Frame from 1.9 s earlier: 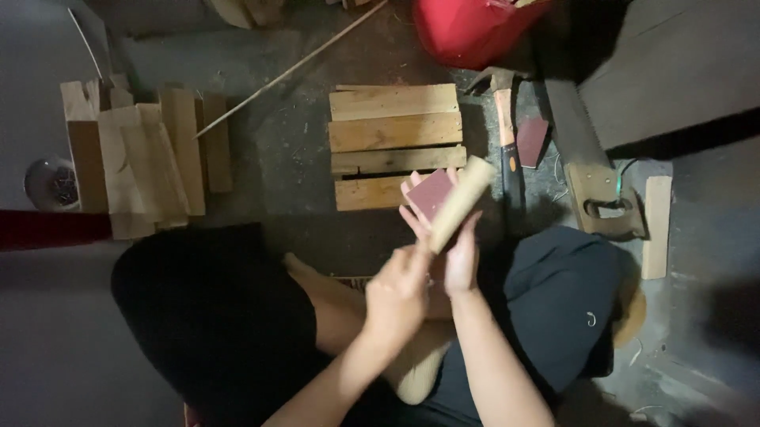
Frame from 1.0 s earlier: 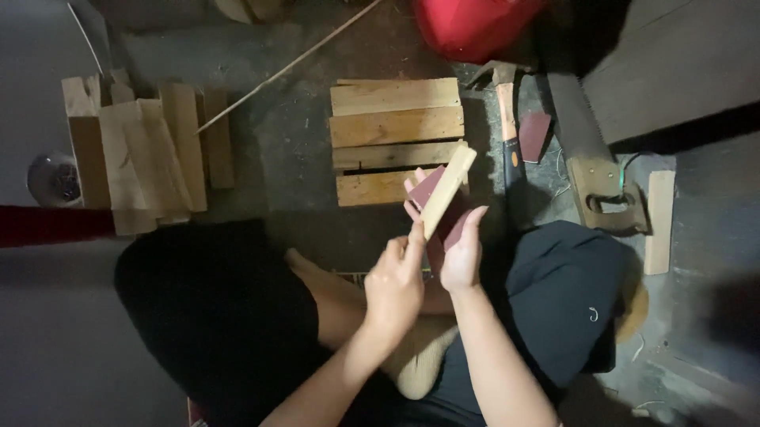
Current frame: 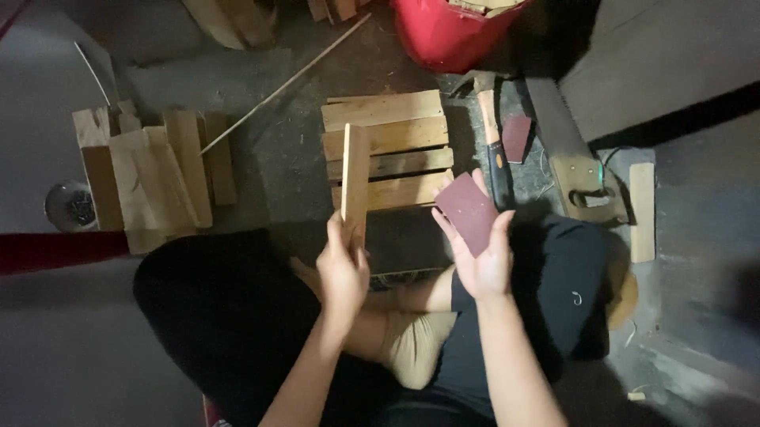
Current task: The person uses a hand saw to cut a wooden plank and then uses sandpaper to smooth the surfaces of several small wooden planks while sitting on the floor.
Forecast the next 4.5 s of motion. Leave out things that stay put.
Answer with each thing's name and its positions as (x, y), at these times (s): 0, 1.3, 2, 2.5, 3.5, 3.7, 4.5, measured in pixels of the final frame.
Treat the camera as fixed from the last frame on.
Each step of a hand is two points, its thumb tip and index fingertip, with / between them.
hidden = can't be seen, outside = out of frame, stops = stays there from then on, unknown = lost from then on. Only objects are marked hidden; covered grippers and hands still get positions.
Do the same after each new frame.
small light wooden plank: (355, 190) (370, 232) (390, 239) (391, 236) (401, 238) (395, 239) (400, 228)
maroon sandpaper piece: (468, 213) (476, 244) (397, 168) (392, 157) hidden hidden hidden
left hand: (356, 246)/(347, 212) (361, 261)/(363, 242) (377, 264)/(387, 242) (392, 271)/(390, 245) (405, 267)/(400, 237) (404, 265)/(400, 237) (399, 259)/(393, 233)
right hand: (516, 208)/(476, 171) (508, 233)/(463, 227) (393, 194)/(394, 158) (391, 187)/(393, 149) (395, 183)/(399, 163) (388, 185)/(395, 154) (423, 167)/(417, 134)

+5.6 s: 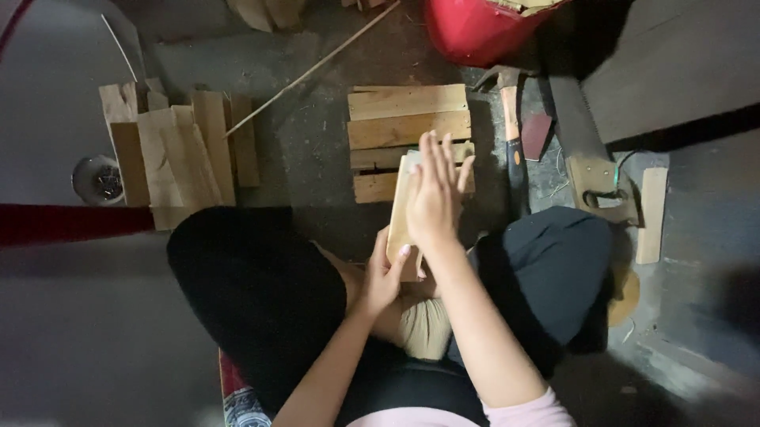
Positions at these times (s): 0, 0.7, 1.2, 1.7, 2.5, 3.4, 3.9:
small light wooden plank: (404, 217) (408, 228) (408, 228) (405, 214) (414, 225) (405, 228) (429, 209)
left hand: (410, 250)/(403, 221) (422, 250)/(416, 223) (419, 247)/(411, 220) (404, 244)/(396, 219) (419, 250)/(413, 224) (416, 252)/(412, 227) (430, 250)/(428, 219)
right hand: (414, 170)/(423, 137) (405, 165)/(419, 130) (403, 154)/(415, 125) (427, 157)/(431, 122) (410, 149)/(410, 135) (406, 163)/(408, 139) (452, 150)/(446, 115)

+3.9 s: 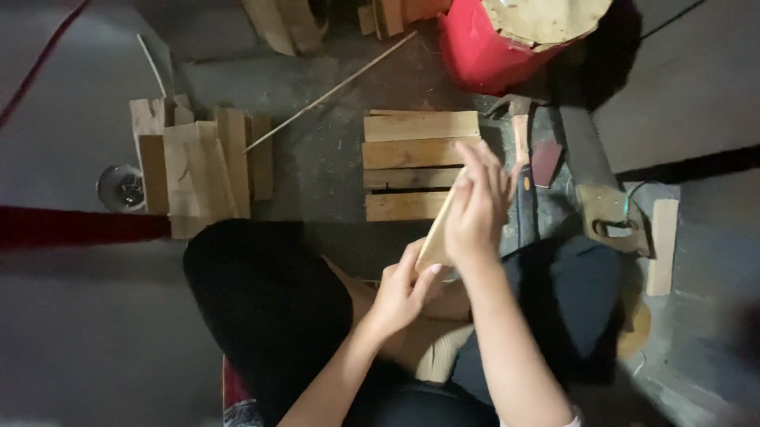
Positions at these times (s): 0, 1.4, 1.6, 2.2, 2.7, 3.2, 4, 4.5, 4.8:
small light wooden plank: (441, 231) (427, 222) (444, 230) (419, 238) (414, 255) (424, 257) (435, 250) (436, 248) (430, 247)
maroon sandpaper piece: hidden (524, 215) (477, 236) (471, 217) (445, 207) hidden hidden (462, 181) (457, 179)
left hand: (441, 271)/(440, 241) (428, 267)/(424, 233) (443, 277)/(438, 244) (427, 285)/(410, 228) (433, 289)/(424, 242) (436, 285)/(447, 260) (430, 290)/(440, 248) (432, 289)/(442, 244) (433, 289)/(439, 241)
right hand: (465, 175)/(459, 143) (558, 221)/(537, 187) (501, 206)/(481, 196) (497, 203)/(479, 179) (435, 214)/(445, 171) (442, 190)/(444, 147) (462, 194)/(449, 160) (464, 209)/(459, 166) (467, 203)/(458, 162)

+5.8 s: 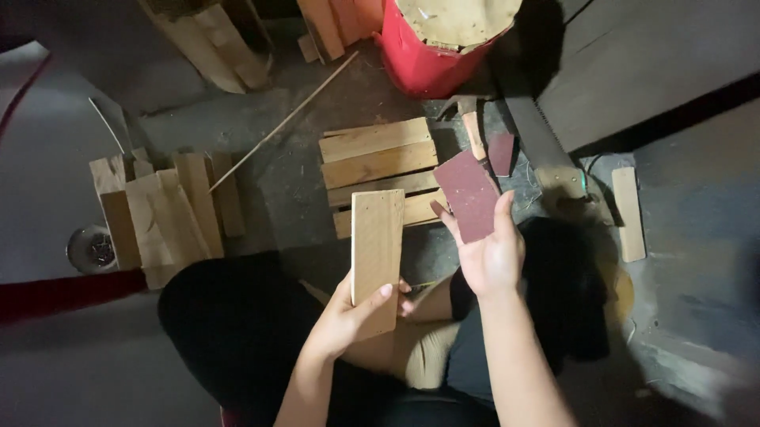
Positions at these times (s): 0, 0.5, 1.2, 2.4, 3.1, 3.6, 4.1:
small light wooden plank: (376, 261) (402, 270) (404, 266) (366, 255) (376, 259) (386, 266) (394, 259)
maroon sandpaper piece: (470, 196) hidden hidden (458, 212) (449, 214) (385, 214) (477, 197)
left hand: (389, 289)/(394, 272) (414, 299)/(414, 270) (408, 296)/(410, 266) (380, 278)/(382, 258) (387, 280)/(389, 257) (398, 298)/(401, 269) (403, 286)/(407, 255)
right hand: (515, 195)/(474, 175) (411, 213)/(411, 169) (423, 212)/(408, 182) (484, 220)/(464, 197) (479, 199)/(457, 188) (406, 240)/(383, 207) (518, 194)/(487, 168)

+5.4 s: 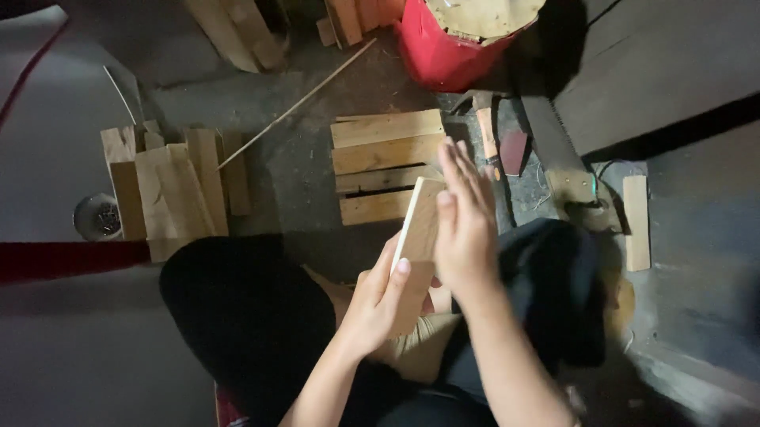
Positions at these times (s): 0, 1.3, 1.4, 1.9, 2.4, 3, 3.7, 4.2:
small light wooden plank: (418, 251) (397, 234) (403, 238) (385, 233) (392, 238) (390, 244) (410, 252) (411, 247)
maroon sandpaper piece: hidden (426, 185) (454, 220) (413, 202) (428, 178) (416, 200) (433, 179) (454, 201)
left hand: (403, 262)/(414, 228) (391, 250)/(403, 218) (378, 245)/(400, 212) (371, 243)/(391, 213) (376, 249)/(407, 227) (361, 241)/(392, 216) (391, 255)/(407, 230) (381, 247)/(408, 219)
right hand: (445, 193)/(441, 151) (418, 232)/(421, 188) (457, 236)/(449, 193) (403, 236)/(396, 195) (403, 225)/(414, 177) (420, 232)/(406, 187) (433, 210)/(429, 166) (452, 221)/(442, 176)

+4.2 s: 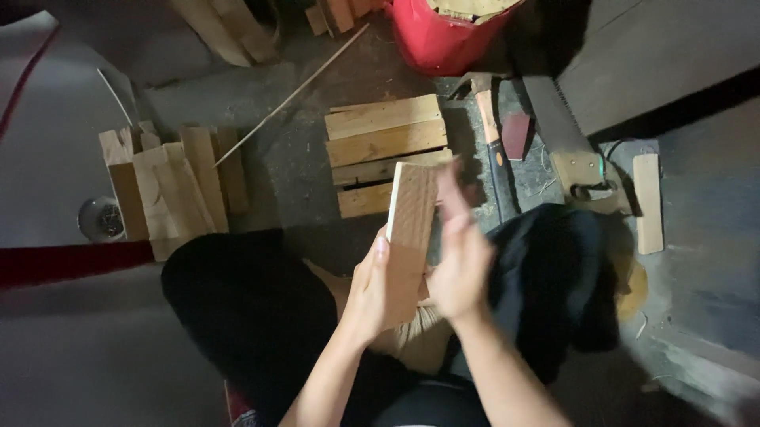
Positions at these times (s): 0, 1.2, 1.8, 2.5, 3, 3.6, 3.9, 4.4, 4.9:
small light wooden plank: (408, 242) (399, 249) (415, 242) (421, 235) (415, 227) (400, 234) (392, 240) (399, 234) (408, 222)
maroon sandpaper piece: (449, 193) (442, 148) (435, 164) (441, 166) (432, 182) (457, 170) (416, 174) (417, 161) (436, 153)
left hand: (378, 243)/(405, 213) (370, 251)/(398, 227) (404, 253)/(415, 214) (415, 253)/(419, 210) (413, 236)/(418, 187) (370, 235)/(392, 204) (372, 245)/(398, 204) (380, 241)/(399, 199) (388, 234)/(410, 188)
right hand: (447, 214)/(436, 168) (442, 188)/(439, 136) (437, 198)/(433, 150) (443, 203)/(444, 153) (440, 197)/(437, 150) (478, 167)/(470, 131) (403, 181)/(407, 131) (422, 174)/(418, 129) (436, 173)/(430, 130)

